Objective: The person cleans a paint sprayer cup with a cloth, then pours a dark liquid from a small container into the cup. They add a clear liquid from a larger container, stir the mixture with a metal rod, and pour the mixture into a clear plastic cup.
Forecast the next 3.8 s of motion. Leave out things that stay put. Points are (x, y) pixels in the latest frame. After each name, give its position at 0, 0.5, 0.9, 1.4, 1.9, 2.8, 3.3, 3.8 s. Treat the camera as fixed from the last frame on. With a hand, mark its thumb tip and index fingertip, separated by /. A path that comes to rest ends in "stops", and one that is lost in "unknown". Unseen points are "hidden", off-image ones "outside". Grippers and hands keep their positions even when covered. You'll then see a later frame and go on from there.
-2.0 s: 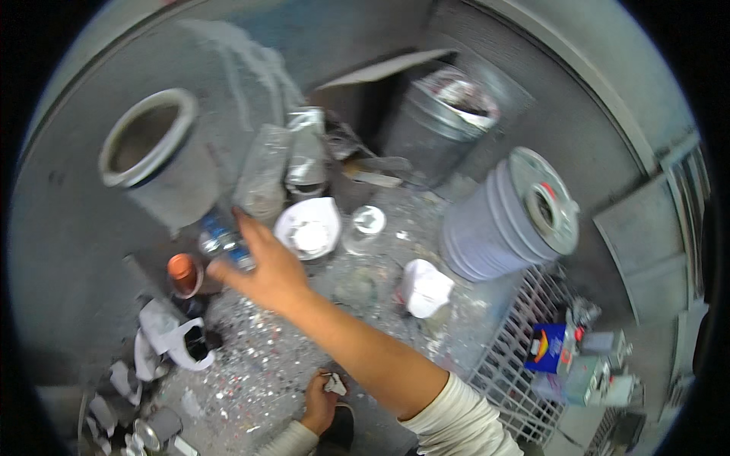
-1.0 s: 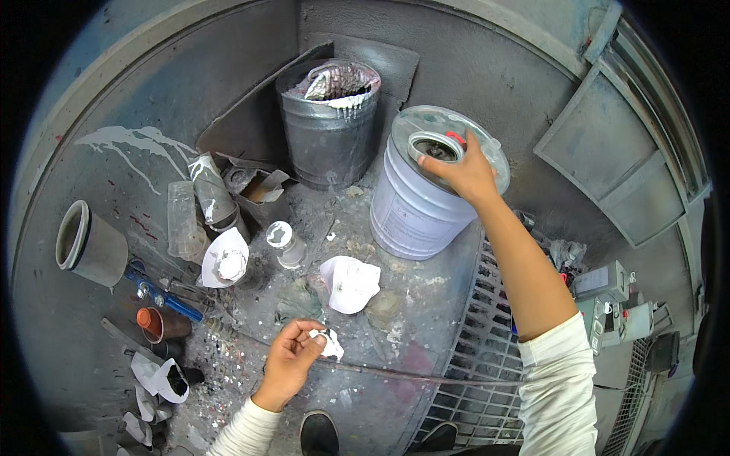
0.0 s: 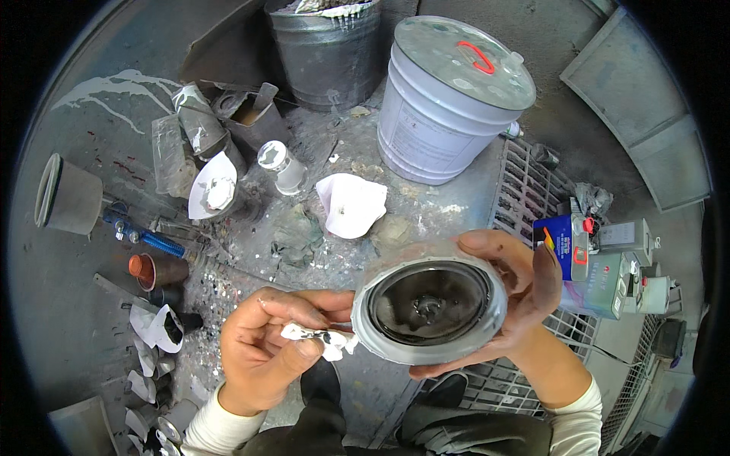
round grey sprayer cup lid: (429, 306) (435, 331) (431, 339) (429, 331) (418, 308) (435, 315) (455, 335) (435, 319)
small crumpled white wipe: (323, 339) (319, 353) (315, 359) (405, 372) hidden hidden (456, 308) hidden
left hand: (315, 343)/(314, 319) (310, 358)/(305, 327) (307, 355)/(301, 332) (406, 382)/(422, 348) (454, 365)/(467, 341) (456, 376)/(470, 357) (449, 313)/(441, 308) (426, 387)/(460, 363)
right hand: (412, 370)/(531, 234) (409, 407)/(460, 250) (420, 414)/(453, 267) (417, 407)/(449, 266) (403, 362)/(446, 271) (403, 384)/(461, 281) (392, 385)/(464, 267) (408, 383)/(461, 256)

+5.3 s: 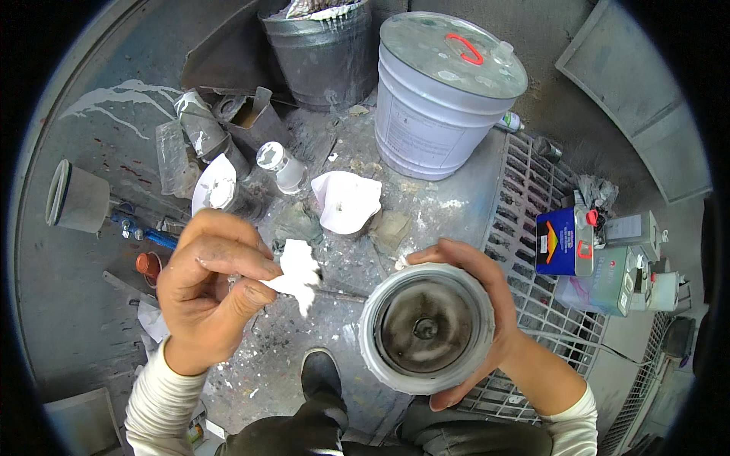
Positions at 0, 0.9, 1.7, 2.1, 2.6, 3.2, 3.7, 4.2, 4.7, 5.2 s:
round grey sprayer cup lid: (425, 328) (468, 55) (451, 53) stops
flat metal stirring stick: (260, 100) (260, 100) (260, 100) (253, 107) (263, 84) (249, 100) (236, 99) (446, 183) (425, 236) (456, 269)
grey-green rag: (297, 223) (297, 223) (297, 223) (297, 223) (297, 223) (297, 223) (297, 223) (289, 220) (328, 283) (462, 261)
left hand: (284, 298)/(274, 272) (348, 298)/(341, 274) (355, 321)/(355, 309) (372, 320)/(373, 306) (361, 311)/(365, 300) (388, 321)/(390, 311) (370, 316)/(374, 305) (308, 242)/(305, 227) (331, 280)/(331, 265) (444, 230)/(437, 236)
right hand: (433, 409)/(447, 240) (437, 64)/(501, 41) (364, 197)/(356, 161) (269, 95)/(288, 87) (300, 50)/(318, 57) (278, 94)/(269, 79) (261, 64)/(277, 61) (449, 177)/(460, 177) (456, 284)/(458, 282) (449, 335)/(445, 338)

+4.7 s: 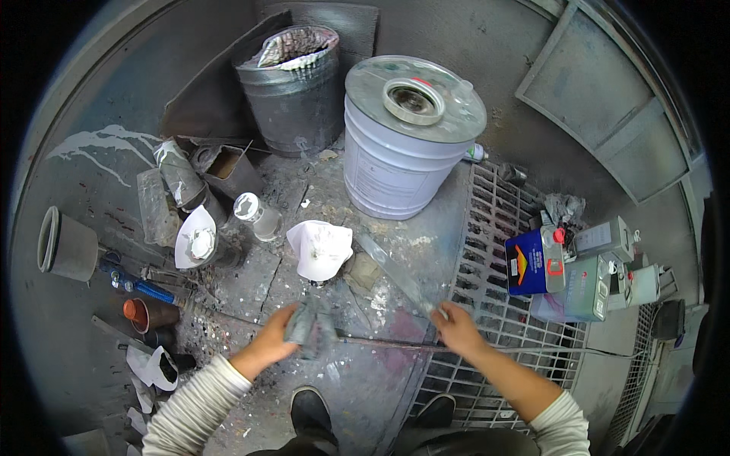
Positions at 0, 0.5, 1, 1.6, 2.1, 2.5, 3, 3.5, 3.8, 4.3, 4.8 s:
flat metal stirring stick: (397, 275) (430, 303) (422, 323) (428, 325) (420, 323) (422, 322) (426, 313) (456, 342) (450, 343) (459, 312) (453, 312)
grey-green rag: (309, 327) (432, 295) (421, 302) (408, 268) (398, 269) (390, 270) (407, 275) (408, 283) (389, 283) (333, 287) hidden
tan rag: (363, 271) (363, 271) (363, 271) (363, 271) (363, 271) (363, 271) (363, 271) (363, 271) (363, 271) (363, 271) (384, 258)
left hand: (312, 323)/(310, 309) (415, 267)/(409, 273) (431, 288)/(412, 294) (414, 255)/(405, 268) (407, 250)/(400, 262) (400, 239)/(400, 254) (407, 245)/(400, 258) (414, 254)/(399, 275) (397, 250)/(383, 271) (357, 312)/(339, 289) (369, 258)/(366, 253)
right hand: (431, 317)/(433, 314) (429, 364)/(425, 367) (427, 373)/(428, 377) (437, 368)/(439, 370) (431, 366)/(436, 362) (437, 363)/(443, 356) (437, 355)/(442, 353) (484, 392)/(486, 401) (488, 393)/(485, 402) (475, 374)/(474, 379) (468, 369)/(461, 380)

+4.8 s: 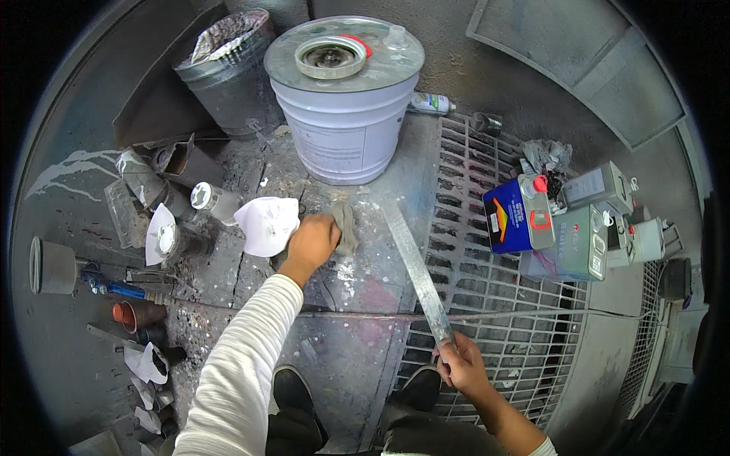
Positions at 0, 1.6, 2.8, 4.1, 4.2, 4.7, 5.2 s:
flat metal stirring stick: (419, 277) (396, 277) (431, 291) (401, 312) (399, 311) (400, 318) (451, 335)
tan rag: (343, 226) (337, 167) (338, 219) (333, 196) stops
clear plastic cup: (125, 212) (125, 212) (125, 212) (120, 208) (118, 208) (117, 212) (77, 165)
left hand: (332, 228)/(330, 223) (352, 183)/(330, 182) (350, 218)/(338, 222) (129, 202)/(107, 214) (128, 202)/(102, 213) (121, 196)/(98, 210) (74, 133)/(51, 154)
right hand: (442, 340)/(437, 352) (449, 350)/(444, 372) (442, 357)/(437, 366) (452, 351)/(454, 348) (450, 354)/(452, 349) (444, 356)/(446, 349) (477, 338)/(479, 340)

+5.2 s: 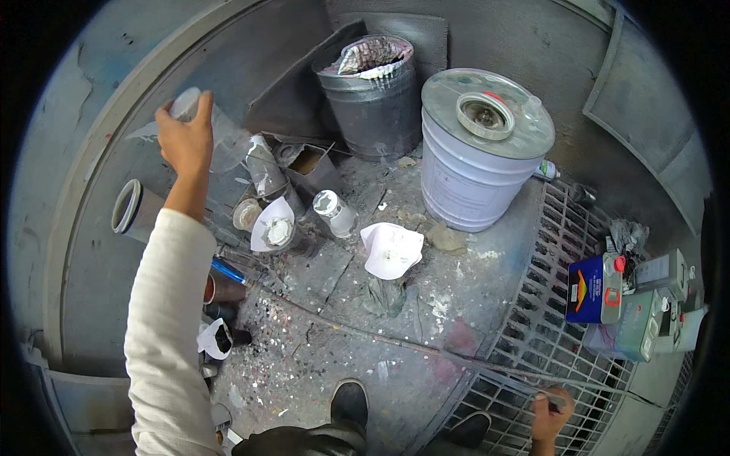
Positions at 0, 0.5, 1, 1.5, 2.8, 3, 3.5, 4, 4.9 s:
flat metal stirring stick: (519, 385) (539, 344) (501, 368) (583, 391) (591, 369) (572, 364) (580, 389) (586, 352) (657, 351)
clear plastic cup: (212, 130) (419, 337) (413, 366) (457, 363) (569, 336) (545, 339) (515, 344) (537, 362) (529, 363)
left hand: (209, 97)/(172, 107) (345, 274)/(388, 277) (379, 302)/(419, 318) (318, 401)/(315, 390) (561, 363)/(586, 300) (550, 362)/(565, 310) (522, 367)/(533, 326) (535, 384)/(564, 331) (523, 385)/(550, 332)
right hand: (540, 392)/(539, 394) (499, 358)/(517, 338) (451, 374)/(467, 369) (541, 383)/(551, 383) (569, 371)/(588, 352) (556, 366)/(572, 354) (532, 366)/(542, 356) (573, 358)/(578, 345) unknown

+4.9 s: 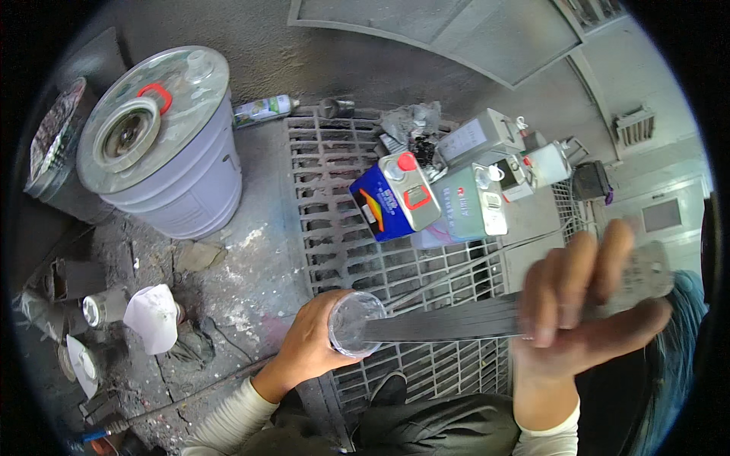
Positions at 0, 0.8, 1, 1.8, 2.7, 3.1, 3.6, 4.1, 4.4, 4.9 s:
flat metal stirring stick: (502, 317) (373, 162) (427, 136) (583, 144) (542, 150) (548, 162) (593, 223) (592, 223) (583, 199) (551, 146)
clear plastic cup: (356, 324) (390, 260) (431, 230) (594, 218) (550, 182) (551, 188) (572, 219) (571, 226) (568, 213) (552, 186)
pale green rectangular can: (465, 206) (467, 198) (485, 190) (584, 187) hidden hidden hidden hidden hidden hidden
large silver rectangular can with black handle: (549, 163) (549, 163) (549, 163) (549, 163) (549, 161) (564, 201) (563, 214) stops
small white can cap: hidden (564, 145) (564, 145) (564, 145) (564, 146) (581, 179) (586, 190) (587, 186) (601, 198) (583, 228)
left hand: (362, 355)/(349, 294) (395, 304)/(385, 221) (431, 279)/(430, 190) (602, 255)/(583, 189) (556, 199)/(546, 169) (555, 203)/(550, 179) (566, 229)/(576, 209) (570, 237)/(575, 217) (567, 225)/(568, 201) (556, 201)/(549, 174)
right hand: (651, 298)/(594, 288) (463, 212)/(500, 187) (454, 211)/(489, 189) (515, 286)/(499, 299) (555, 177)/(563, 155) (565, 206)/(582, 203) (578, 196)/(579, 218) (579, 206)/(583, 210) (593, 220)/(596, 220) (545, 224)/(569, 246)

